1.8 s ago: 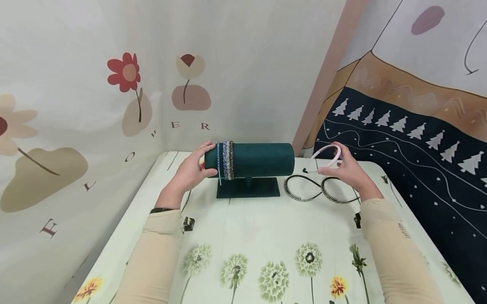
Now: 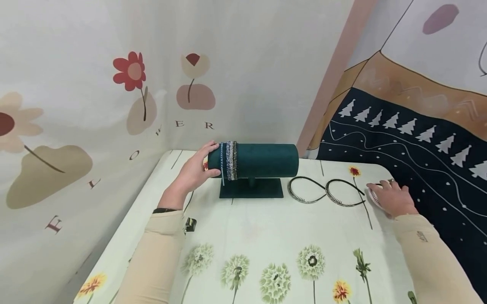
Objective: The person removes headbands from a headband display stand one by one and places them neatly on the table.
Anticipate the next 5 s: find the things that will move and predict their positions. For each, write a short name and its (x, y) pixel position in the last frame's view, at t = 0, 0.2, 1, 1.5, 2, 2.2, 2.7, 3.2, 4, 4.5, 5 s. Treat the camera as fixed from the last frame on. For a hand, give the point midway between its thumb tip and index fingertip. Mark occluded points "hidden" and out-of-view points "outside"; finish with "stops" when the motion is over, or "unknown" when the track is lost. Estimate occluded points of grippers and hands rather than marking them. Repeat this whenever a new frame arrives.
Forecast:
dark bronze beaded headband: (235, 160) (235, 160) (235, 160) (235, 160) (235, 160) (235, 160) (235, 160) (235, 160) (236, 159) (252, 159) (258, 159)
right hand: (373, 196) (375, 201) (378, 198) (379, 200) (381, 201) (381, 193) (333, 150) (247, 138) (228, 156) (241, 158) (246, 160)

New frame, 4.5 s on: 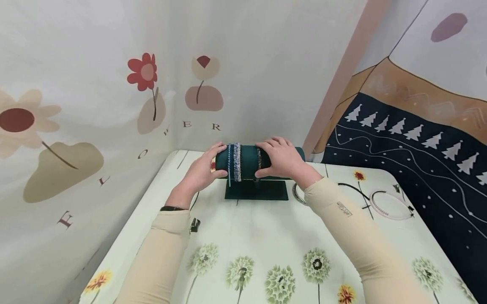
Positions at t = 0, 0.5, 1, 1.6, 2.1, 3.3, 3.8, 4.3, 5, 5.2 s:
dark bronze beaded headband: (259, 160) (265, 161) (267, 160) (292, 157) (281, 159) (314, 161) (324, 164) (354, 192) (313, 215) (308, 219)
right hand: (249, 159) (253, 161) (255, 162) (279, 160) (272, 159) (302, 163) (318, 165) (349, 192) (306, 216) (300, 219)

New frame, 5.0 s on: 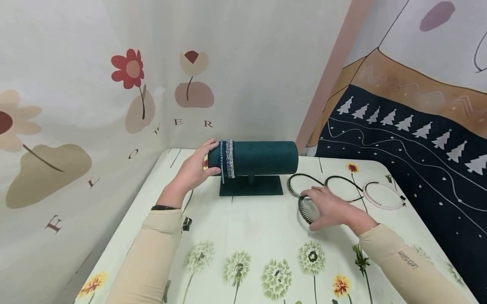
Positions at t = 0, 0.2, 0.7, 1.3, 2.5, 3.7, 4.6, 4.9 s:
silver rhinestone headband: (231, 159) (231, 159) (231, 159) (231, 159) (231, 159) (231, 159) (253, 158) (254, 157)
right hand: (300, 210) (294, 214) (293, 213) (296, 213) (298, 196) (226, 159) (244, 153) (244, 153)

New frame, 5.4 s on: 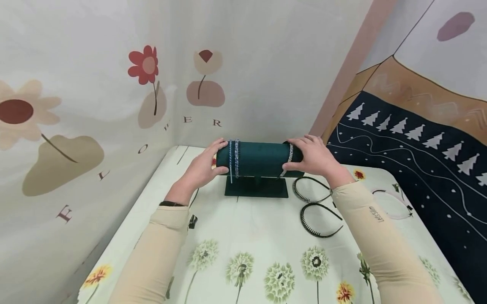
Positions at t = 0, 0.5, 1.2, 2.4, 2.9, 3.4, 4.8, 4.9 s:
silver rhinestone headband: (290, 157) (288, 158) (294, 159) (324, 164) (353, 187) (363, 220) (359, 227) (362, 228)
right hand: (279, 154) (277, 156) (281, 159) (313, 161) (341, 189) (363, 223) (344, 228) (338, 218)

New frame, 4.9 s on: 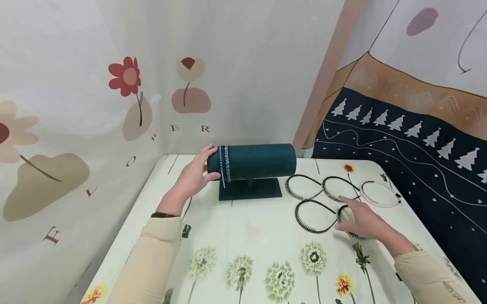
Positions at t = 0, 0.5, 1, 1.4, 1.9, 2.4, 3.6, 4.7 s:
blue-purple rhinestone headband: (227, 163) (227, 163) (227, 163) (227, 163) (227, 159) (228, 159) (278, 154) (284, 155)
right hand: (330, 213) (304, 190) (286, 162) (232, 158) (218, 154) (217, 157) (264, 154) (273, 155)

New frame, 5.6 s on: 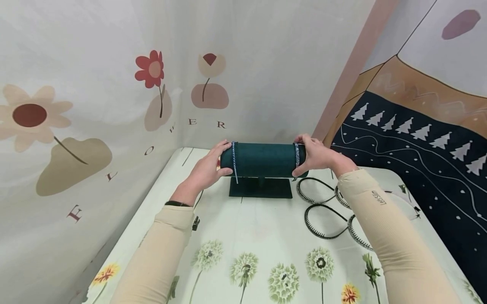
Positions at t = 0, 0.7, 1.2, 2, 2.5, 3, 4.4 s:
blue-purple rhinestone headband: (297, 156) (293, 157) (294, 157) (319, 154) (304, 157) (327, 164) (411, 236)
right hand: (288, 156) (283, 157) (284, 158) (307, 153) (296, 153) (320, 164) (411, 238)

